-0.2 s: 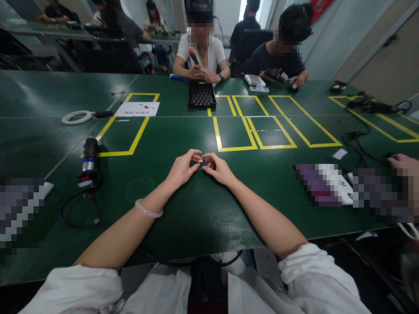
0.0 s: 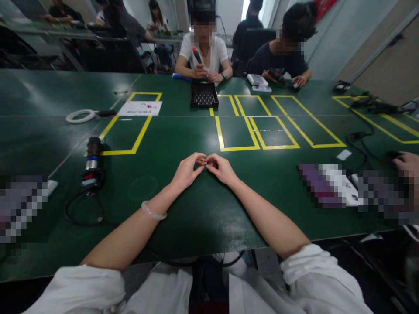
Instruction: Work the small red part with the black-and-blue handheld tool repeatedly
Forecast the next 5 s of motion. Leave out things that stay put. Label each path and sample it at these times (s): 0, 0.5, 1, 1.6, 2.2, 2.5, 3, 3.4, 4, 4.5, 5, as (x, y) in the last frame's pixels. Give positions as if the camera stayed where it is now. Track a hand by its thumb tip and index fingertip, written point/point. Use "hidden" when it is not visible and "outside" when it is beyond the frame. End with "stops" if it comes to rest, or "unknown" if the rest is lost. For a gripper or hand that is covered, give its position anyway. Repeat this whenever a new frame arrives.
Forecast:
black-and-blue corded electric screwdriver: (92, 160) (92, 160) (92, 160) (92, 160) (92, 160) (92, 160) (92, 160) (92, 160) (89, 162) (148, 151) (198, 149)
left hand: (203, 168)/(207, 158) (202, 167)/(204, 162) (204, 166)/(201, 162) (203, 167)/(201, 163) (203, 166)/(203, 162) (204, 168)/(204, 164) (202, 165)/(202, 162) (170, 164)/(168, 151) (108, 182)/(95, 176) (160, 174)/(152, 156) (204, 175)/(201, 154)

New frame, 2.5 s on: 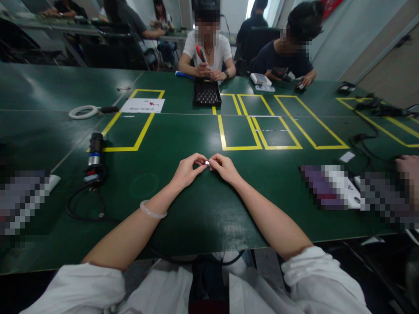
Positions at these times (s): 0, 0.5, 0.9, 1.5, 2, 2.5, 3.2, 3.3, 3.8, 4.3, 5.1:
black-and-blue corded electric screwdriver: (95, 157) (95, 157) (95, 157) (94, 157) (152, 148) (202, 147) (202, 147) (202, 147) (201, 147) (155, 155) (79, 167)
small red part with metal tip: (207, 162) (206, 161) (208, 161) (206, 163) (206, 162) (213, 162) (207, 162) (206, 162) (201, 163) (152, 173) (84, 187)
left hand: (207, 166)/(207, 162) (205, 163)/(205, 160) (173, 161)/(172, 149) (111, 178)/(98, 172) (162, 171)/(155, 153) (207, 173)/(204, 152) (208, 171)/(202, 152) (209, 168)/(202, 151) (205, 164)/(199, 150) (158, 173)/(149, 158) (93, 187)/(84, 182)

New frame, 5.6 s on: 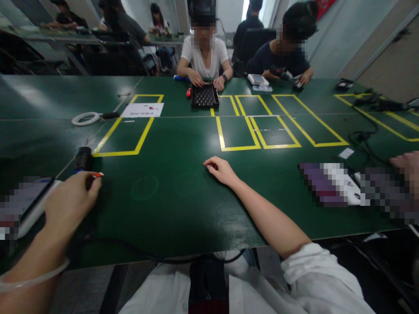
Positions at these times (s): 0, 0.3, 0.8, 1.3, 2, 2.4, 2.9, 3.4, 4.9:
small red part with metal tip: (97, 175) (179, 158) (204, 162) (204, 162) (204, 163) stops
left hand: (112, 177)/(107, 174) (178, 159)/(182, 155) (203, 159)/(206, 159) (206, 165)/(204, 163) stops

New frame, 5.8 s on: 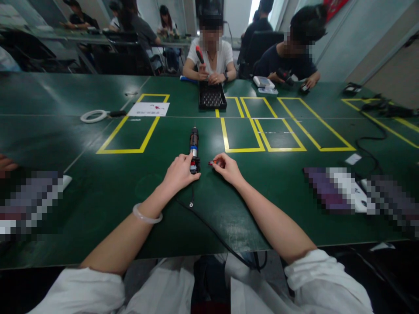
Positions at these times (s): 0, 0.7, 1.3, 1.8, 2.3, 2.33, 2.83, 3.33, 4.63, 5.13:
black-and-blue corded electric screwdriver: (194, 150) (204, 150) (204, 149) (179, 152) (105, 165) (102, 167) (87, 171) stops
small red part with metal tip: (213, 162) (208, 164) (207, 163) (177, 170) (109, 182) (106, 184) (95, 189) (82, 183) (209, 163) (209, 163)
left hand: (199, 174)/(194, 156) (209, 174)/(204, 154) (210, 165)/(203, 151) (183, 168)/(176, 153) (116, 183)/(103, 170) (112, 185)/(100, 170) (102, 192)/(90, 180) (93, 182)/(85, 185) (211, 165)/(210, 166) (211, 168)/(209, 165)

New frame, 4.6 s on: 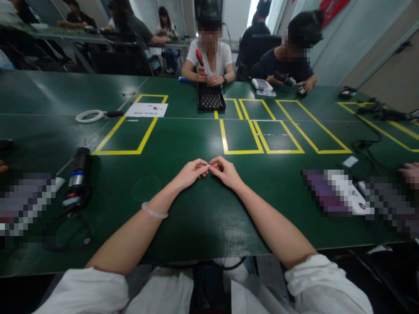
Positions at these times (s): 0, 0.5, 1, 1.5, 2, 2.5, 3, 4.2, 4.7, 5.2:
black-and-blue corded electric screwdriver: (79, 175) (79, 175) (79, 175) (79, 175) (79, 175) (79, 175) (79, 175) (79, 175) (79, 175) (89, 172)
left hand: (210, 168)/(209, 168) (210, 170)/(208, 167) (209, 171)/(207, 167) (209, 170)/(206, 166) (207, 167)/(206, 168) (208, 168)/(205, 171) (207, 166)/(205, 171) (189, 180)/(190, 171) unknown

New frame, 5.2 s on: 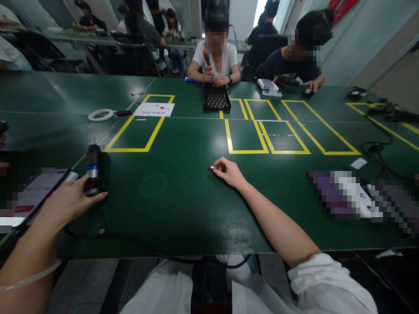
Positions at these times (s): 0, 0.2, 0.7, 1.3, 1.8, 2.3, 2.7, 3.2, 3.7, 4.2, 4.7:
black-and-blue corded electric screwdriver: (102, 167) (105, 166) (183, 150) (205, 150) (209, 151) (210, 151) (209, 149) (180, 159) (114, 170) (103, 171) (103, 173)
small red part with metal tip: (213, 167) (212, 168) (216, 164) (216, 163) (215, 166) (214, 167) (210, 165) (176, 177) (113, 189) (110, 191) (107, 182)
right hand: (214, 171)/(214, 168) (214, 170)/(214, 167) (218, 167)/(218, 164) (218, 167)/(218, 163) (217, 169)/(216, 166) (222, 167)/(217, 161) (222, 168)/(216, 161) stops

